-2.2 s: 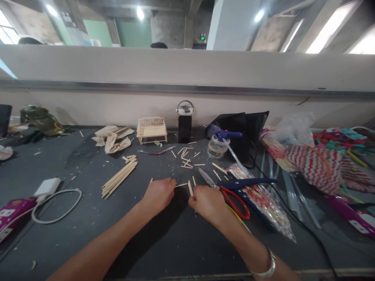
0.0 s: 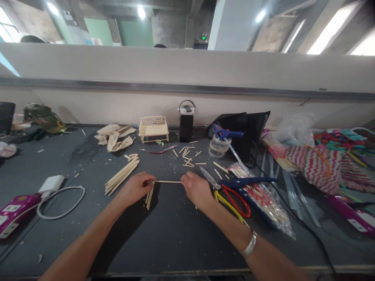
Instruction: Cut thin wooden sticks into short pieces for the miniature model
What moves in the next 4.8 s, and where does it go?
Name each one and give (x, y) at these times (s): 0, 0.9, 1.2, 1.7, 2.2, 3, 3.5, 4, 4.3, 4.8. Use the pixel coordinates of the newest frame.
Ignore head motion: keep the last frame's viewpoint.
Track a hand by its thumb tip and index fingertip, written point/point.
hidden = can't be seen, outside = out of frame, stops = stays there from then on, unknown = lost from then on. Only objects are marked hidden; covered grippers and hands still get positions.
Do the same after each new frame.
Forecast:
long thin wooden stick: (169, 182) (173, 182) (172, 182) (171, 182) (170, 183) (174, 170) stops
left hand: (153, 184)/(157, 182) (154, 181)/(158, 180) (154, 182)/(157, 180) (153, 183)/(157, 181) (153, 183)/(156, 181) (166, 184)/(169, 185) (173, 178)/(175, 180) (176, 182)/(175, 185) (172, 184)/(174, 187) (174, 181)/(175, 182)
right hand: (184, 180)/(185, 185) (192, 176)/(189, 177) (189, 181)/(186, 182) (187, 180)/(187, 184) (186, 182)/(185, 183) (190, 173)/(189, 177) stops

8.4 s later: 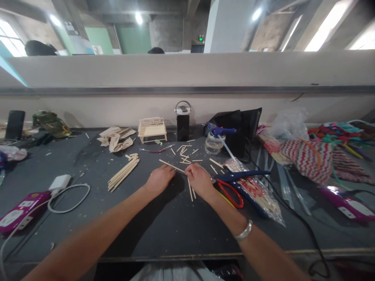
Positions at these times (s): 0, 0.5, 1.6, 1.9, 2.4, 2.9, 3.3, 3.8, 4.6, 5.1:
long thin wooden stick: (173, 167) (173, 165) (168, 176) (166, 179) (167, 178) stops
left hand: (173, 175)/(171, 177) (162, 165)/(164, 167) (146, 186)/(152, 182) (147, 185)/(152, 182) (150, 180)/(154, 178) (152, 178)/(155, 179) (152, 178)/(154, 179) (152, 178)/(154, 179) (149, 194)/(150, 192) (149, 196)/(151, 194)
right hand: (188, 171)/(186, 174) (189, 170)/(187, 173) (186, 175)/(183, 176) (184, 176)/(182, 178) (183, 176)/(181, 177) (184, 176)/(182, 177) (193, 170)/(193, 173) (193, 178)/(194, 181) (192, 188)/(191, 188) (190, 189)/(190, 189)

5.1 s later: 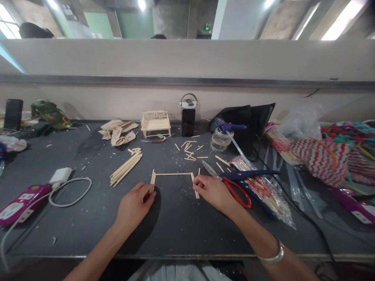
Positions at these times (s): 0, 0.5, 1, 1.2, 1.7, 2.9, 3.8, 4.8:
long thin wooden stick: (173, 174) (173, 174) (173, 174) (173, 174) (173, 174) (173, 174) (174, 173) (164, 140)
left hand: (153, 192)/(155, 190) (153, 193)/(155, 190) (159, 177)/(161, 175) (165, 169)/(167, 167) (151, 167)/(153, 168) (155, 173)/(155, 173) (158, 171)/(161, 171) (157, 143)/(154, 144)
right hand: (196, 186)/(195, 187) (195, 186)/(195, 187) (196, 184)/(195, 185) (197, 180)/(195, 180) stops

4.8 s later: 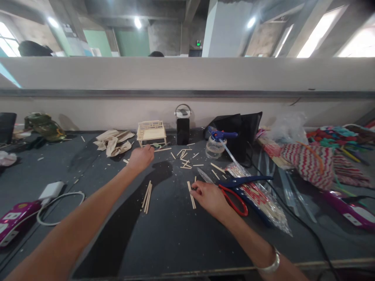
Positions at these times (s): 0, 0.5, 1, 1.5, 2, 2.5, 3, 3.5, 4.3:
long thin wooden stick: (160, 150) (154, 137) (154, 138) (155, 137) (154, 139) (159, 144) (156, 141) (155, 140) (158, 170)
left hand: (153, 153)/(150, 154) (148, 139)/(146, 138) (148, 139)/(147, 139) (148, 138)/(147, 139) (148, 139)/(148, 139) (158, 144)/(157, 144) (153, 139)/(152, 139) (148, 140)/(148, 141) (161, 175)/(162, 177)
right hand: (193, 191)/(192, 190) (193, 191)/(191, 190) (193, 191)/(191, 190) (193, 191)/(191, 190) (192, 191)/(191, 190) (192, 191)/(191, 190) (193, 192)/(192, 191) (192, 191)/(191, 190) (209, 182)/(209, 179)

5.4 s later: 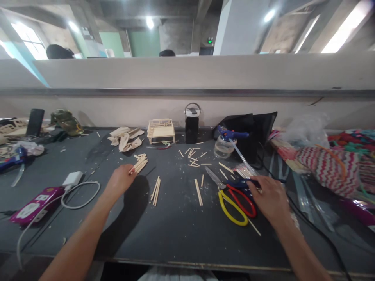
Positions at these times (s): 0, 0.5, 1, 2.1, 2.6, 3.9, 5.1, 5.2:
long thin wooden stick: (134, 167) (138, 169) (133, 160) (163, 170) (165, 171) (169, 176) (165, 170) (163, 175)
long thin wooden stick: hidden (139, 172) (135, 165) (165, 170) (167, 172) (171, 177) (167, 171) (165, 173)
blue-handled cutting pliers: (249, 185) (248, 184) (251, 185) (249, 188) (254, 193) (216, 218) (196, 168) (195, 169)
left hand: (136, 173)/(135, 177) (135, 176)/(133, 180) (138, 163)/(138, 166) (167, 170)/(169, 171) (169, 172)/(172, 174) (174, 177)/(178, 181) (169, 172)/(169, 174) (168, 171)/(168, 173)
right hand: (249, 182)/(250, 179) (250, 182)/(249, 178) (253, 181)/(254, 176) (250, 197)/(252, 176) (253, 199)/(259, 179) (206, 222)/(207, 209) (193, 178)/(191, 173) (193, 178)/(192, 172)

